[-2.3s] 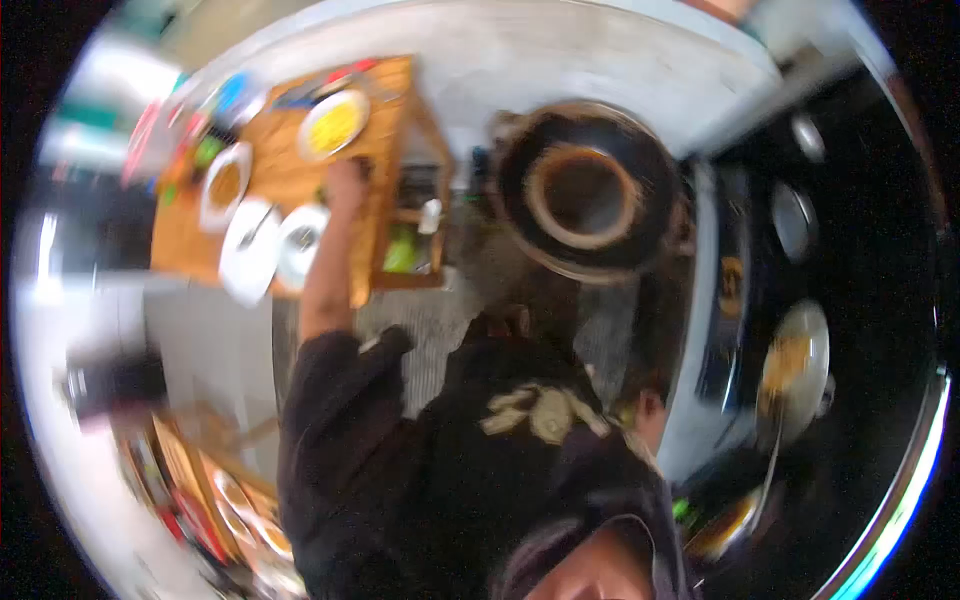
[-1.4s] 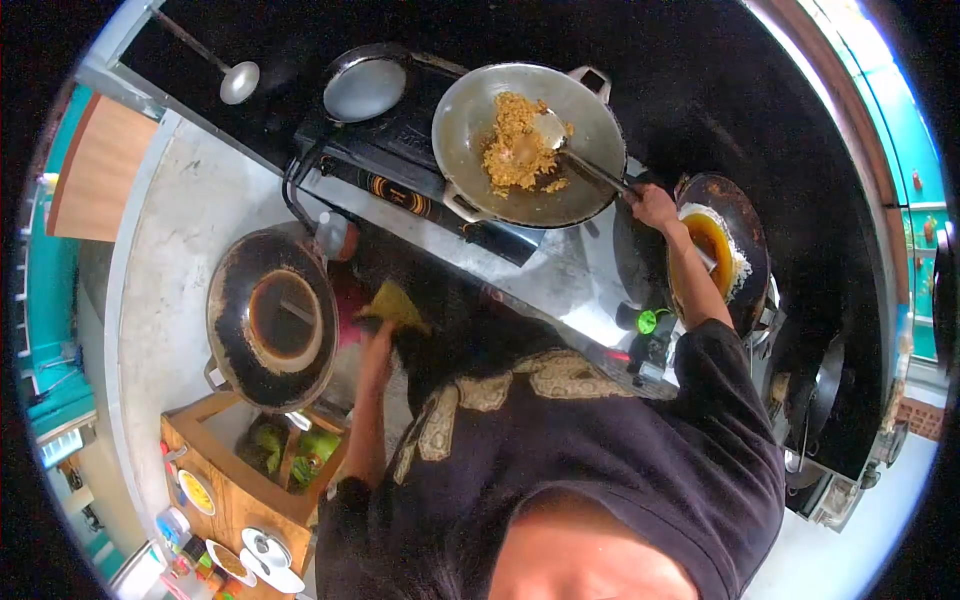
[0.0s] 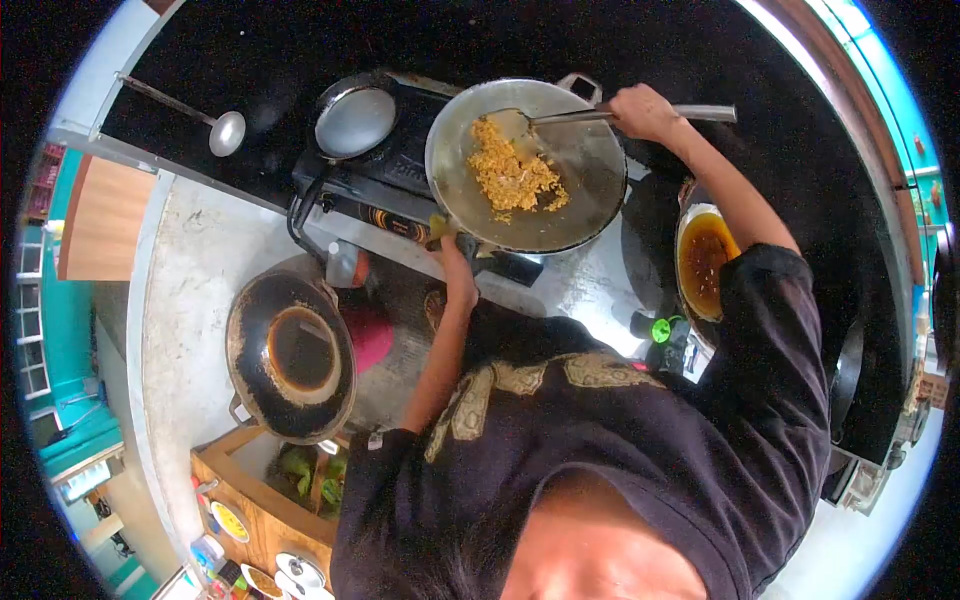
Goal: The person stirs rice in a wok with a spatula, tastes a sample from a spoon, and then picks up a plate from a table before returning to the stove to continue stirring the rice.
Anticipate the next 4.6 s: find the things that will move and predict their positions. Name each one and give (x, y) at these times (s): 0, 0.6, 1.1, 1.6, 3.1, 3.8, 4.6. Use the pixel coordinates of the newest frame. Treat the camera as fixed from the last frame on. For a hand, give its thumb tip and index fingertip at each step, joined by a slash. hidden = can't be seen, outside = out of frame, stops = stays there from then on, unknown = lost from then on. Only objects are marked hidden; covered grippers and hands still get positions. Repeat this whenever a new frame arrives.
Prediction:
long metal spatula: (600, 114) (619, 185) (601, 193) (618, 189) (577, 164) (597, 150) (585, 247)
yellow and dark cloth: (449, 235) (451, 236) (456, 235) (456, 236) (478, 245) stops
left hand: (442, 232)/(444, 226) (455, 235)/(432, 225) (458, 236)/(418, 231) (459, 237)/(428, 230) (478, 242)/(441, 237) stops
right hand: (624, 115)/(628, 115) (641, 192)/(642, 180) (621, 200)/(613, 187) (626, 192)/(632, 185) (547, 179)/(549, 170) (601, 152)/(609, 152) (579, 249)/(576, 231)

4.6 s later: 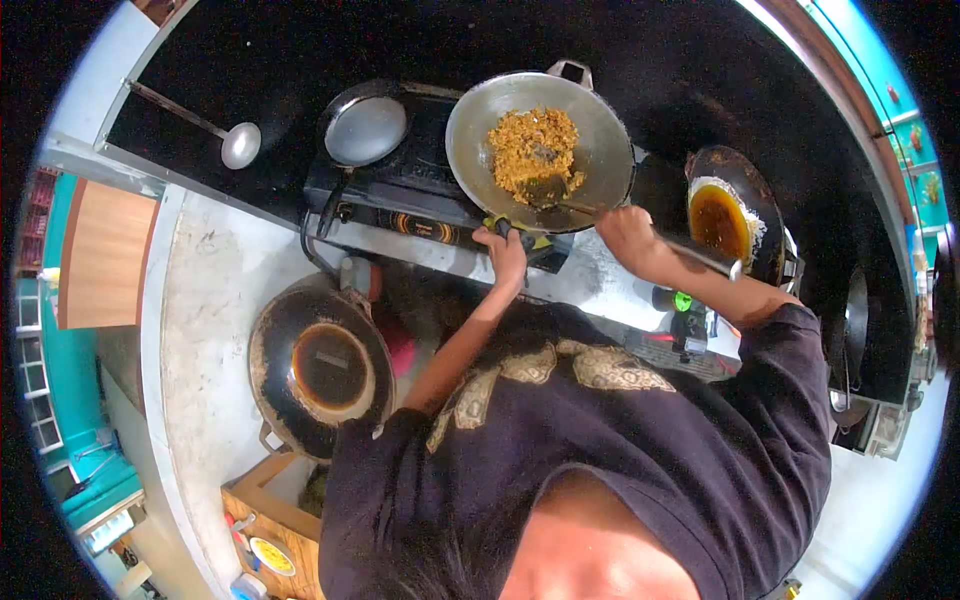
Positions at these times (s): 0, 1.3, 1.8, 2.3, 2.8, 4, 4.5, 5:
long metal spatula: (618, 220) (628, 145) (647, 116) (636, 105) (624, 133) (620, 156) (614, 208) (611, 192)
yellow and dark cloth: (509, 231) (499, 228) (487, 220) (478, 217) (473, 210) (480, 216) (488, 220) (490, 220)
left hand: (512, 230)/(479, 230) (503, 225)/(467, 223) (489, 217)/(462, 209) (481, 218)/(458, 207) (478, 211)/(449, 200) (484, 215)/(458, 207) (489, 220)/(464, 213) (492, 220)/(459, 215)
right hand: (614, 223)/(608, 207) (624, 140)/(626, 139) (643, 115)/(645, 115) (642, 105)/(645, 106) (625, 141)/(627, 131) (621, 156)/(618, 159) (610, 214)/(604, 204) (611, 203)/(609, 198)

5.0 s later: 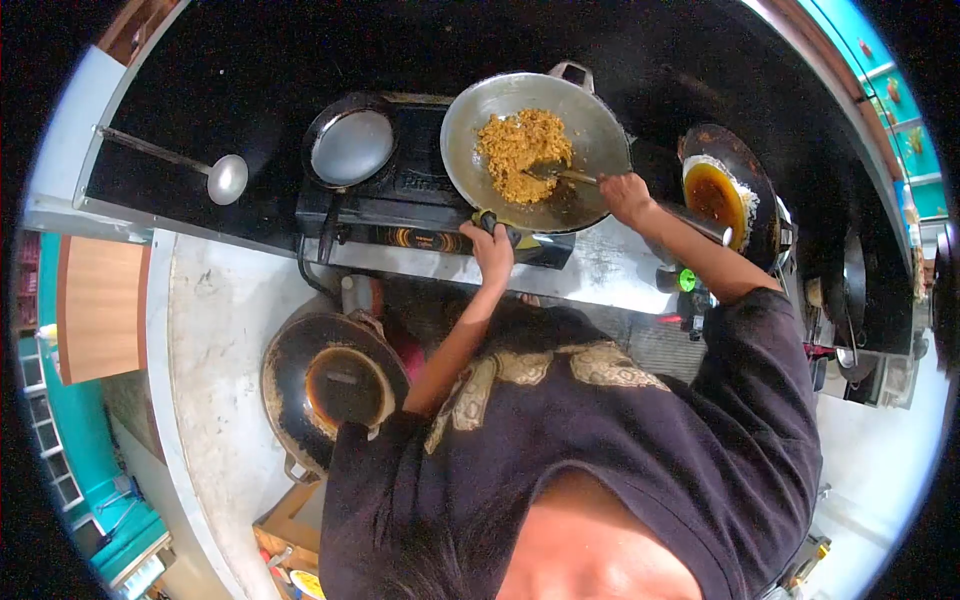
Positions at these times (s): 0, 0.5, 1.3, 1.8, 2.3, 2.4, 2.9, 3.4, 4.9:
long metal spatula: (612, 186) (620, 170) (650, 111) (589, 182) (592, 161) (591, 193) (629, 212) (634, 193) (626, 194)
left hand: (497, 227)/(462, 225) (493, 225)/(467, 217) (481, 219)/(456, 211) (483, 220)/(451, 209) (489, 222)/(452, 218) stops
right hand: (613, 196)/(610, 191) (622, 173)/(623, 174) (659, 117)/(659, 113) (593, 182)/(597, 179) (602, 170)/(605, 171) (601, 198)/(605, 200) (628, 215)/(630, 216) (628, 201)/(628, 200) (624, 199)/(614, 191)

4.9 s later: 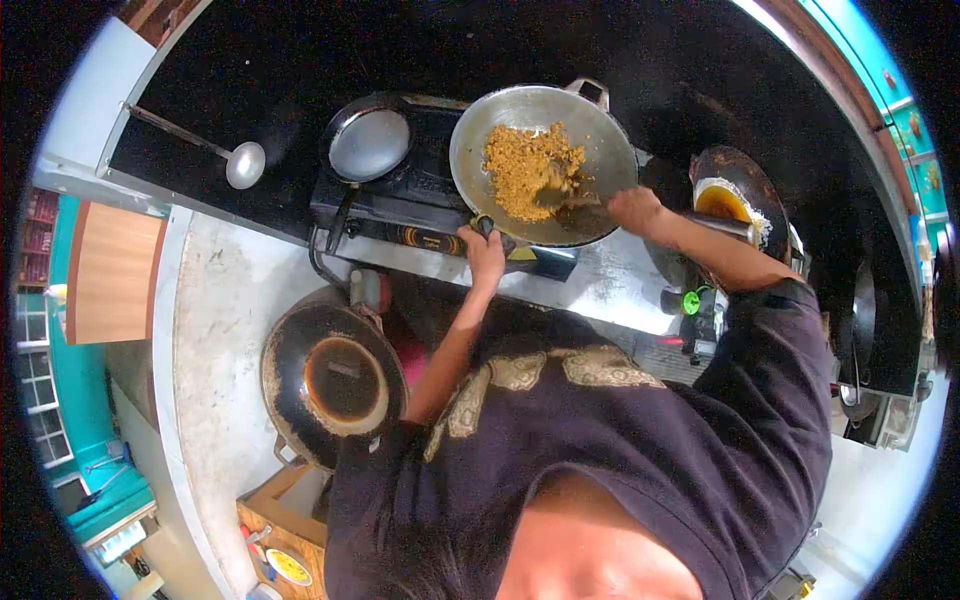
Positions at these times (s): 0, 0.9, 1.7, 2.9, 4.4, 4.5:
long metal spatula: (630, 210) (609, 128) (596, 112) (636, 164) (572, 146) (579, 142)
yellow and dark cloth: (490, 234) (473, 222) (467, 217) (471, 230) (487, 233) (488, 233)
left hand: (493, 230)/(462, 224) (473, 220)/(447, 207) (470, 213)/(446, 201) (467, 223)/(457, 209) (486, 227)/(457, 218) (487, 227)/(458, 220)
right hand: (627, 214)/(619, 206) (603, 133)/(609, 127) (604, 114)/(590, 107) (647, 166)/(641, 158) (558, 158)/(572, 152) (553, 152)/(574, 153)

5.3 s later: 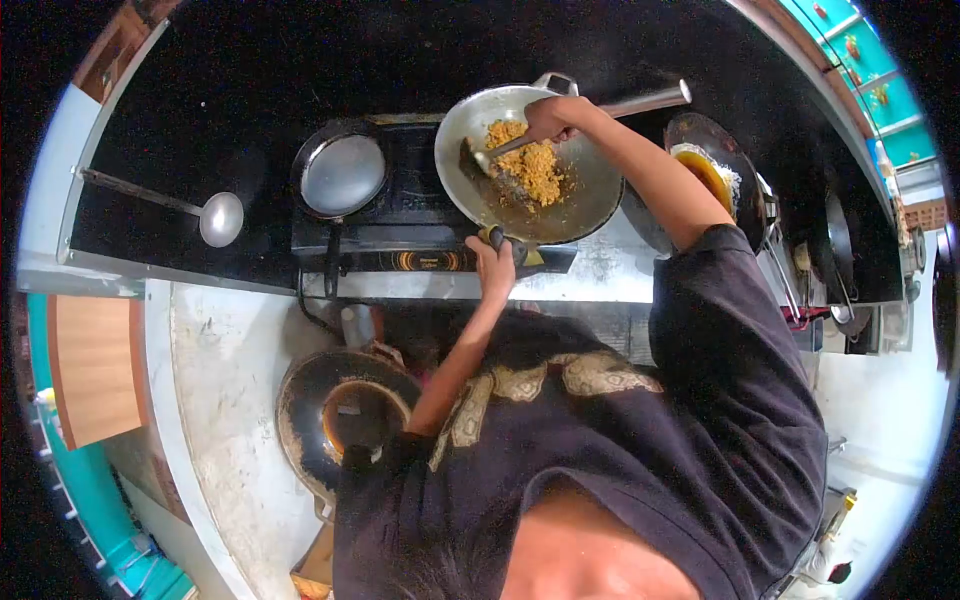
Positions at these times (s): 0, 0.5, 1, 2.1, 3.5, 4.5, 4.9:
long metal spatula: (558, 126) (565, 139) (575, 146) (613, 183) (650, 133) (608, 103) (607, 154)
yellow and dark cloth: (502, 243) (505, 242) (503, 243) (487, 239) (472, 230) (461, 223) (456, 220)
left hand: (506, 241)/(471, 237) (505, 240)/(467, 239) (503, 240)/(465, 240) (486, 232)/(453, 226) (475, 230)/(447, 221) (461, 222)/(431, 212) (455, 219)/(429, 206)
right hand: (539, 139)/(557, 138) (541, 160)/(557, 156) (562, 168)/(575, 162) (613, 183)/(614, 179) (642, 141)/(643, 132) (608, 108)/(612, 106) (598, 156)/(597, 151)

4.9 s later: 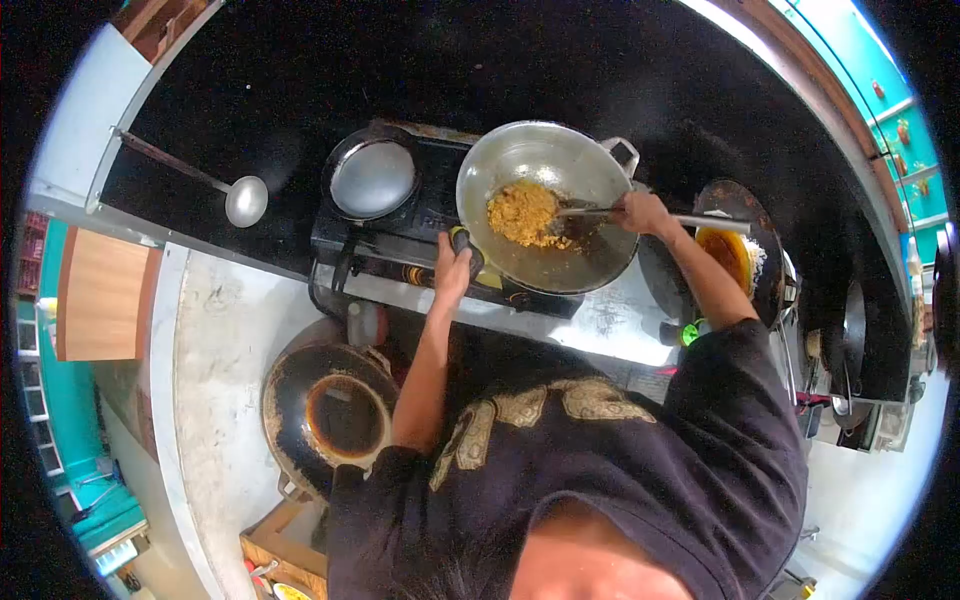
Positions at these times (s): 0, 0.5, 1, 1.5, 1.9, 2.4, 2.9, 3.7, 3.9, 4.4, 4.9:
long metal spatula: (630, 213) (648, 194) (627, 179) (642, 216) (593, 248) (604, 248) (619, 258) (624, 288) (618, 335) (618, 335) hidden
yellow and dark cloth: (466, 250) (468, 252) (466, 250) (470, 248) (475, 255) (475, 257) (481, 259) (500, 373) (510, 409) (504, 551) outside
left hand: (465, 250)/(444, 232) (470, 254)/(445, 240) (468, 251)/(449, 234) (471, 250)/(443, 236) (478, 253)/(446, 241) (478, 258)/(450, 247) (482, 261)/(461, 249) (488, 383)/(492, 372) (522, 429)/(507, 415) (508, 551)/(496, 560) outside
right hand: (621, 213)/(622, 207) (654, 199)/(651, 187) (633, 180)/(635, 177) (628, 220)/(628, 213) (596, 243)/(595, 255) (598, 247)/(607, 247) (614, 256)/(619, 257) (600, 289)/(611, 266) (514, 413)/(504, 385) (499, 533)/(495, 527) outside

